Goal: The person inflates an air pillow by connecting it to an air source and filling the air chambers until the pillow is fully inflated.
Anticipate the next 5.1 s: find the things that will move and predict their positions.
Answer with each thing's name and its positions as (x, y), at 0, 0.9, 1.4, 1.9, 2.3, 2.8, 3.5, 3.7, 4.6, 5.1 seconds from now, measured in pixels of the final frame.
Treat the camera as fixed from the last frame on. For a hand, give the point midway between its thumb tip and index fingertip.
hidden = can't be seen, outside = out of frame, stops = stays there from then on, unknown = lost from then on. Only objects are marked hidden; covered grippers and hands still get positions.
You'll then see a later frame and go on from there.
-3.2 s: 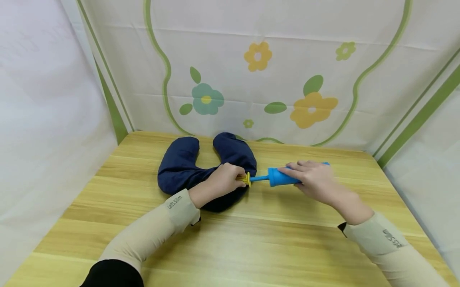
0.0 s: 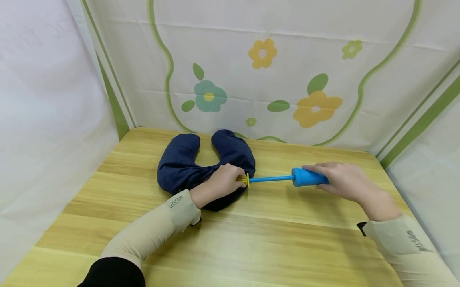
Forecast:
blue hand air pump with yellow nozzle: (305, 177) (266, 183) (279, 177) (303, 174) (302, 176) (280, 180) (267, 180) (277, 176) (305, 174) (300, 180)
right hand: (313, 179) (269, 185) (285, 180) (312, 176) (311, 180) (287, 184) (272, 183) (283, 178) (316, 176) (307, 184)

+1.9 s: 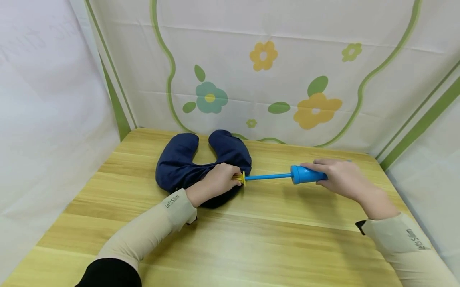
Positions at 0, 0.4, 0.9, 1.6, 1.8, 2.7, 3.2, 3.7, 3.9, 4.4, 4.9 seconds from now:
blue hand air pump with yellow nozzle: (303, 175) (302, 177) (280, 181) (268, 181) (278, 176) (305, 174) (300, 181) (272, 183) (262, 183) (272, 182) (301, 178)
right hand: (312, 177) (311, 180) (287, 184) (272, 183) (283, 179) (316, 177) (307, 185) (277, 186) (267, 186) (277, 184) (310, 181)

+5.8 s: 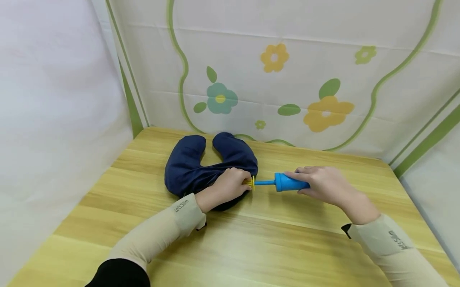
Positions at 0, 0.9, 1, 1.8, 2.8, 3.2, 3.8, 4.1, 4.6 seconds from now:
blue hand air pump with yellow nozzle: (287, 183) (277, 183) (282, 183) (308, 185) (267, 188) (281, 185) (313, 182) (307, 185) (282, 186)
right hand: (295, 186) (283, 187) (288, 186) (319, 189) (273, 192) (287, 187) (324, 185) (317, 188) (289, 189)

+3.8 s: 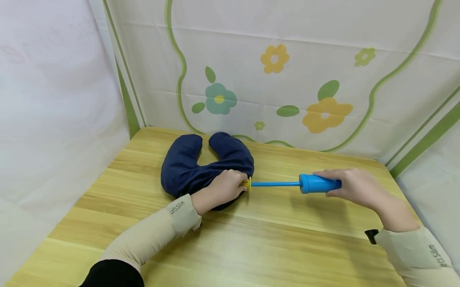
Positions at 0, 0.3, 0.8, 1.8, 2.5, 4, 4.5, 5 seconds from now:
blue hand air pump with yellow nozzle: (312, 184) (306, 187) (281, 188) (301, 186) (296, 189) (302, 192) (283, 194) (271, 193)
right hand: (323, 187) (316, 190) (288, 191) (308, 189) (302, 192) (307, 195) (285, 195) (271, 193)

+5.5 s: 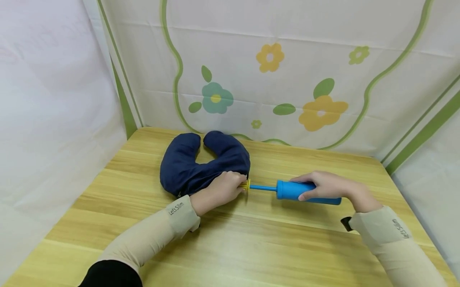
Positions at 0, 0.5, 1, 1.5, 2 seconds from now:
blue hand air pump with yellow nozzle: (291, 191) (305, 200) (282, 196) (270, 191) (294, 190)
right hand: (296, 191) (309, 201) (284, 197) (271, 193) (299, 192)

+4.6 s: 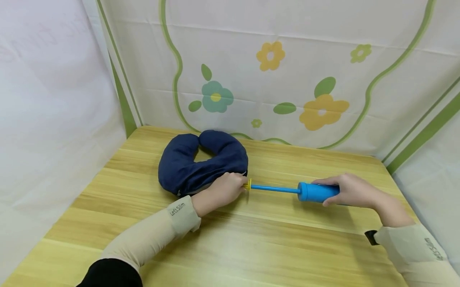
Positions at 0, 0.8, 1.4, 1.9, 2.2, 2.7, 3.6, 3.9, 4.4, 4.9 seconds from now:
blue hand air pump with yellow nozzle: (311, 192) (284, 195) (266, 190) (290, 188) (295, 193) (276, 192) (288, 186) (297, 189) (274, 190) (270, 190)
right hand: (318, 195) (288, 198) (268, 192) (295, 191) (300, 195) (276, 194) (291, 188) (300, 191) (275, 193) (272, 193)

